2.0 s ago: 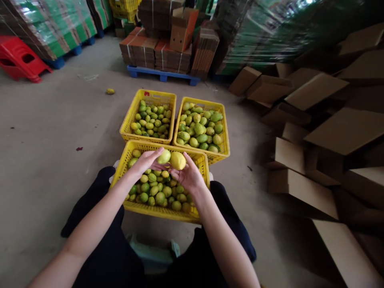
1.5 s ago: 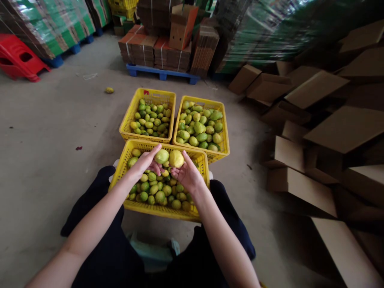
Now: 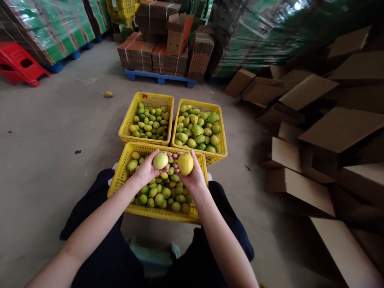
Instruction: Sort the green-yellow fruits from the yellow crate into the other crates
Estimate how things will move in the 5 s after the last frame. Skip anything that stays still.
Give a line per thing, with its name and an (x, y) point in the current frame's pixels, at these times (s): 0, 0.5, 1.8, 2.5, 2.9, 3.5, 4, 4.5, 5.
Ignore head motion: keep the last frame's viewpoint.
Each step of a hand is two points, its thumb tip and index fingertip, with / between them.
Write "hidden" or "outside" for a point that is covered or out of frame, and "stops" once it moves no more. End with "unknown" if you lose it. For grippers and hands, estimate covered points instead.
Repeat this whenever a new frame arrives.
small pale green lemon: (160, 161) (164, 222) hidden hidden hidden hidden hidden hidden hidden
large yellow lemon: (185, 164) (203, 164) (193, 122) stops
small yellow lemon: hidden hidden hidden hidden hidden hidden hidden (144, 180) (177, 207)
left hand: (162, 148)/(168, 154) (168, 229)/(169, 214) (128, 186)/(130, 174) (129, 215)/(133, 201) (133, 215)/(134, 200) (137, 213)/(138, 203) (139, 214)/(140, 204) (139, 215)/(140, 205) (143, 176)/(137, 174)
right hand: (190, 146)/(180, 154) (208, 155)/(202, 156) (202, 130)/(201, 131) (196, 269)/(193, 249) outside (163, 257)/(161, 243) (148, 190)/(145, 183) (143, 184)/(144, 177) (174, 207)/(180, 203)

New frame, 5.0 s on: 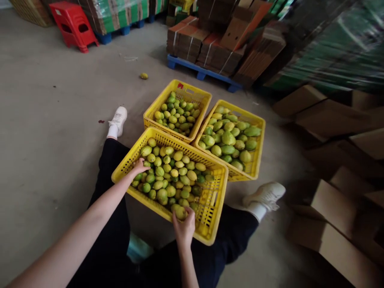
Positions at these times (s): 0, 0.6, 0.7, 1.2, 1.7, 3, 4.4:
small yellow lemon: (179, 211) (179, 206) (178, 205) (180, 243) (174, 264) (156, 258) (140, 243)
oblong green lemon: hidden (149, 169) (151, 166) (152, 219) (147, 239) outside (164, 274)
left hand: (153, 165)/(147, 161) (152, 174)/(149, 165) (153, 174)/(149, 163) (153, 241)/(154, 199) (147, 263)/(152, 222) (147, 268)/(166, 237) (137, 263)/(144, 223)
right hand: (176, 210)/(184, 209) (173, 204)/(179, 198) (173, 204)/(179, 199) (167, 252)/(189, 234) (163, 280)/(189, 266) outside/(165, 260) outside/(175, 248)

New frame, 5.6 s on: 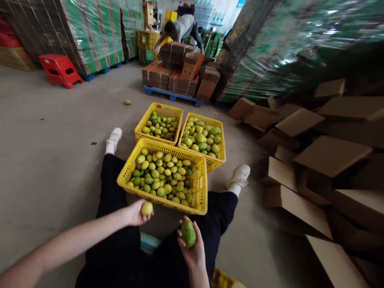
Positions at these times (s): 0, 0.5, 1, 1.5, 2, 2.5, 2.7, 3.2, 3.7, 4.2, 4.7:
oblong green lemon: (188, 234) (182, 231) (191, 188) hidden hidden hidden hidden hidden hidden hidden hidden
round dark green lemon: hidden hidden hidden hidden hidden hidden hidden hidden hidden (151, 189) (162, 182)
left hand: (153, 182)/(153, 179) (152, 169)/(148, 171) (141, 181)/(141, 185) (141, 182)/(141, 186) (157, 182)/(155, 182) (155, 189)/(159, 184) (146, 185)/(148, 183) (153, 185)/(153, 185) (150, 183)/(148, 180) (159, 183)/(155, 189) (155, 169)/(165, 176)
right hand: (191, 221)/(185, 218) (187, 218)/(179, 216) (196, 176)/(189, 178) (185, 192)/(183, 191) (182, 198)/(182, 198) (167, 192)/(164, 188) (166, 193)/(164, 187) (178, 195)/(181, 193) (176, 196)/(182, 191) (176, 196)/(181, 189) (184, 189)/(187, 177)

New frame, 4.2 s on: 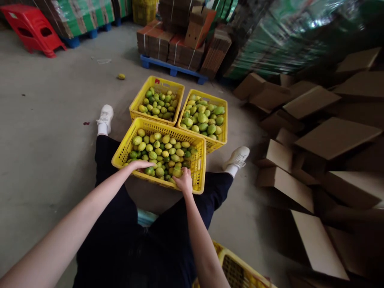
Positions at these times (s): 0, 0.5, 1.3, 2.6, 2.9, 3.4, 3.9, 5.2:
large yellow-green lemon: (178, 172) (184, 170) (174, 181) (188, 177) (183, 180) (176, 176) (185, 173) (185, 181)
round dark green lemon: (149, 170) (159, 163) (155, 166) (144, 167) (141, 164) (136, 166) (145, 164) (160, 177)
left hand: (158, 164)/(154, 170) (152, 150)/(163, 157) (150, 155)/(161, 156) (143, 156)/(149, 159) (147, 161)/(146, 155) (135, 155)/(139, 157) (140, 155)/(143, 153) (156, 160)/(162, 167)
right hand: (175, 176)/(180, 170) (184, 171)/(187, 158) (184, 170)/(175, 168) (203, 168)/(193, 166) (190, 168)/(185, 171) (187, 164)/(180, 166) (197, 166)/(186, 166) (203, 171)/(187, 170)

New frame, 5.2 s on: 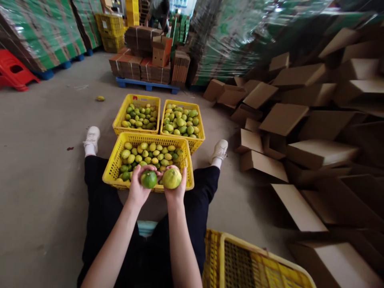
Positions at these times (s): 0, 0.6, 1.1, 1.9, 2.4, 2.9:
large yellow-green lemon: (172, 178) (166, 176) (179, 181) (175, 208) (167, 218) hidden
round dark green lemon: (149, 178) (145, 175) (152, 186) hidden hidden hidden
left hand: (143, 164)/(149, 169) (140, 165)/(141, 165) (151, 179)/(156, 179) (138, 166)/(141, 167) (135, 177)/(132, 183) (134, 177)/(132, 183)
right hand: (185, 165)/(171, 168) (176, 167)/(170, 164) (185, 171)/(181, 169) (178, 197)/(174, 195) (165, 201)/(165, 204) (179, 157)/(175, 157)

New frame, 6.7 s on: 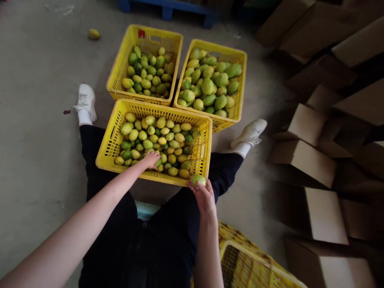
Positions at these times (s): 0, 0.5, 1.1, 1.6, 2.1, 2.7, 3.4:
small yellow-green lemon: (197, 181) (185, 180) (144, 215) (150, 220) (142, 195) (137, 194) (119, 198)
large bumpy green lemon: hidden (153, 145) (106, 212) (118, 217) (107, 203) (137, 234) (157, 204)
left hand: (157, 172)/(162, 161) (152, 156)/(154, 136) (120, 232)/(97, 199) (92, 208)/(130, 193) (76, 208)/(101, 182) (127, 196)/(142, 175) (126, 221)/(119, 177)
right hand: (198, 181)/(201, 180) (177, 184)/(186, 173) (133, 223)/(146, 208) (148, 236)/(152, 203) (139, 202)/(148, 172) (140, 257)/(141, 186) (137, 218)/(167, 183)

